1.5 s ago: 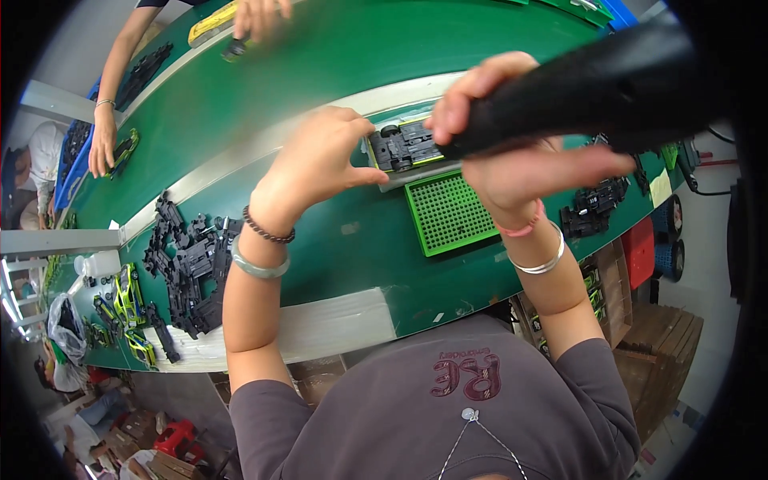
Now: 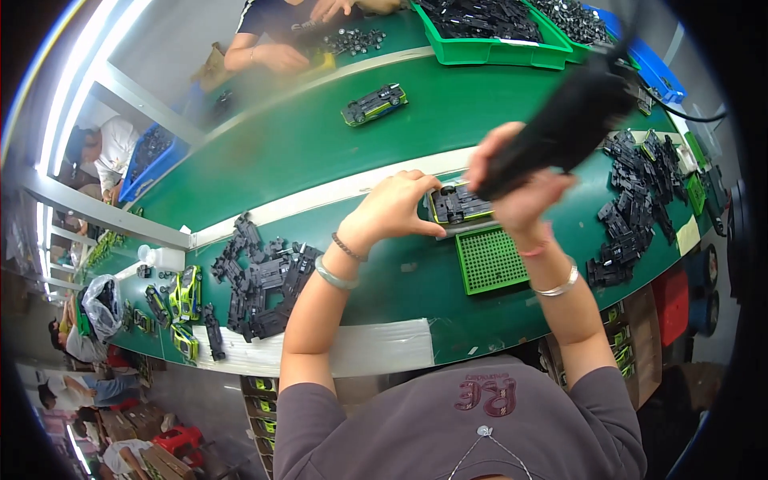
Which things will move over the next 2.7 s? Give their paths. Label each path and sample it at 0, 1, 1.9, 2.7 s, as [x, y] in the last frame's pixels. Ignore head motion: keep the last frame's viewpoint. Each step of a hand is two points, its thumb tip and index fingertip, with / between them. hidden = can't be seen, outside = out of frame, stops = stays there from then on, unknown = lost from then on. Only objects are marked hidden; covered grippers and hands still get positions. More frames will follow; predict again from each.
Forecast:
black electric screwdriver: [558, 126] [631, 235] [623, 256] [585, 256]
lime-green toy car with black chassis: [462, 203] [345, 156] [359, 148] [287, 463]
left hand: [440, 230]/[435, 192] [360, 137]/[352, 121] [346, 161]/[347, 137] [296, 464]/[290, 473]
right hand: [581, 185]/[487, 146] [656, 254]/[629, 204] [652, 304]/[632, 229] [651, 216]/[619, 193]

